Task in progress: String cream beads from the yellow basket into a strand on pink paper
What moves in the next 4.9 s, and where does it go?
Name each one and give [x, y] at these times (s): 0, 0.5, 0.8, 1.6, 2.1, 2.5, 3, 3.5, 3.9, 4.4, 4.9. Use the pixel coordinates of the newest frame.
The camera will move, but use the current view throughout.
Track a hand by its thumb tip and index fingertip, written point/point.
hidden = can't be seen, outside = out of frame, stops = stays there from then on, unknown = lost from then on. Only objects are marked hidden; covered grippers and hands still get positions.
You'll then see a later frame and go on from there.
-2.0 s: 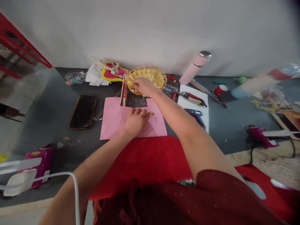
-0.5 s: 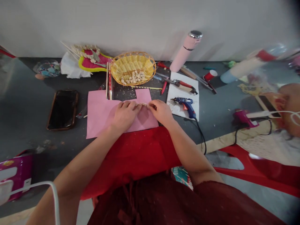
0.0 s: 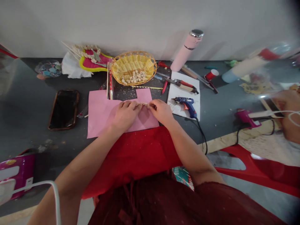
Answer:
cream bead: hidden hidden hidden hidden hidden [128, 79] [145, 89] [149, 106] [152, 106] [152, 100] hidden
left hand: [137, 111]/[141, 106] [137, 111]/[141, 106] [137, 110]/[141, 106] [137, 111]/[140, 106] [137, 111]/[140, 106] [137, 111]/[141, 106] [137, 111]/[141, 105] [137, 111]/[141, 105] [136, 111]/[141, 104] [134, 110]/[139, 104] [122, 89]/[126, 91]
right hand: [149, 107]/[149, 106] [151, 107]/[148, 106] [150, 107]/[148, 106] [150, 109]/[149, 104] [131, 92]/[132, 91] [130, 79]/[131, 83] [144, 91]/[143, 89] [149, 107]/[149, 106] [153, 105]/[151, 105] [152, 100]/[151, 100] [144, 88]/[142, 87]

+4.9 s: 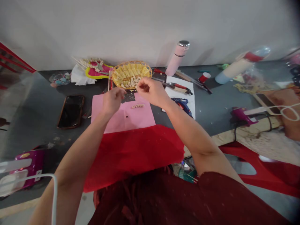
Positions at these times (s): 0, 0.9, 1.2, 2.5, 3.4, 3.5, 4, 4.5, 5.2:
left hand: [121, 91]/[125, 94] [109, 82]/[111, 85] [114, 77]/[113, 81] [78, 68]/[83, 77] [106, 97]/[120, 96] [103, 95]/[114, 94] [117, 105]/[119, 96] [111, 104]/[110, 92] [117, 111]/[120, 108]
right hand: [139, 89]/[137, 89] [133, 88]/[134, 89] [115, 92]/[115, 92] [148, 116]/[147, 115] [130, 90]/[132, 95] [142, 78]/[142, 88] [118, 103]/[123, 109] [120, 97]/[125, 103] [132, 112]/[134, 114]

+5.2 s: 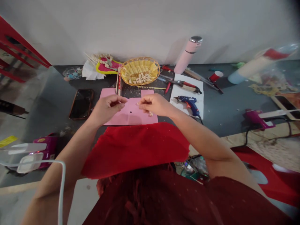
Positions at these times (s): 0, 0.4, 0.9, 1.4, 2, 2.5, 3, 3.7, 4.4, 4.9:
cream bead: [150, 113] [150, 113] [150, 113] [150, 113] [150, 113] [151, 108] [153, 103] [151, 101] stops
left hand: [124, 105]/[127, 102] [133, 128]/[135, 124] [131, 131]/[135, 125] [131, 130]/[132, 114] [136, 126]/[139, 118] [147, 124]/[150, 121] [141, 105]/[144, 103] [142, 105]/[147, 102] stops
right hand: [138, 107]/[141, 109] [144, 120]/[143, 122] [140, 125]/[138, 126] [131, 123]/[130, 124] [168, 99]/[174, 107] [93, 117]/[59, 91] [152, 107]/[151, 104] stops

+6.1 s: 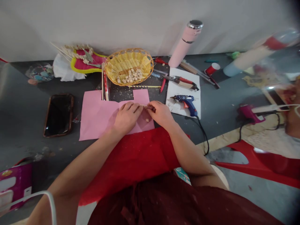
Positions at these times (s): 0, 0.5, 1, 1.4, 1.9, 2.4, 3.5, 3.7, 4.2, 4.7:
cream bead: [147, 120] [147, 120] [147, 120] [149, 115] [150, 111] [146, 110] [146, 111] [147, 111] [145, 112] hidden
left hand: [138, 113]/[143, 107] [138, 113]/[143, 108] [139, 113]/[143, 107] [139, 113]/[143, 107] [139, 113]/[142, 107] [138, 113]/[142, 108] [139, 113]/[142, 108] [139, 113]/[143, 108] [118, 103]/[126, 94] [124, 115]/[128, 109]
right hand: [148, 110]/[147, 108] [146, 109]/[146, 109] [150, 113]/[149, 111] [149, 116]/[149, 115] [150, 113]/[150, 111] [147, 111]/[147, 111] [147, 112]/[147, 111] [146, 113]/[147, 110] [154, 100]/[154, 108] [132, 149]/[128, 149]

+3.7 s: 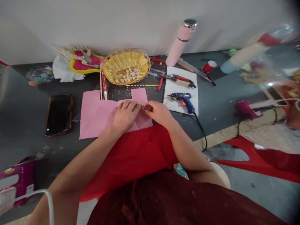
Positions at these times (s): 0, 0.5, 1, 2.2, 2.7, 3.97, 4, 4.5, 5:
left hand: [137, 111]/[141, 106] [116, 101]/[123, 93] [122, 113]/[126, 107] [128, 107]/[128, 106] [128, 107]/[129, 105] [127, 106]/[127, 106] [128, 107]/[128, 106] [129, 106]/[129, 106] [116, 124]/[119, 116]
right hand: [144, 111]/[145, 109] [151, 98]/[152, 105] [130, 146]/[127, 146] stops

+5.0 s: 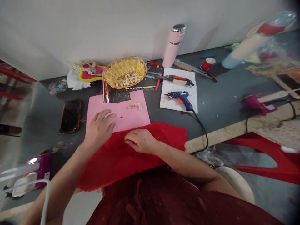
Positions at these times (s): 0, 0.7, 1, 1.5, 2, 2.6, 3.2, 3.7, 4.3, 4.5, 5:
left hand: [114, 121]/[117, 115] [108, 152]/[106, 142] [108, 151]/[105, 142] [111, 155]/[109, 143] [110, 156]/[108, 145] [110, 155]/[109, 144] [111, 155]/[110, 145] [110, 155]/[110, 145] [109, 155]/[110, 145] [110, 154]/[109, 145] [110, 155]/[107, 143]

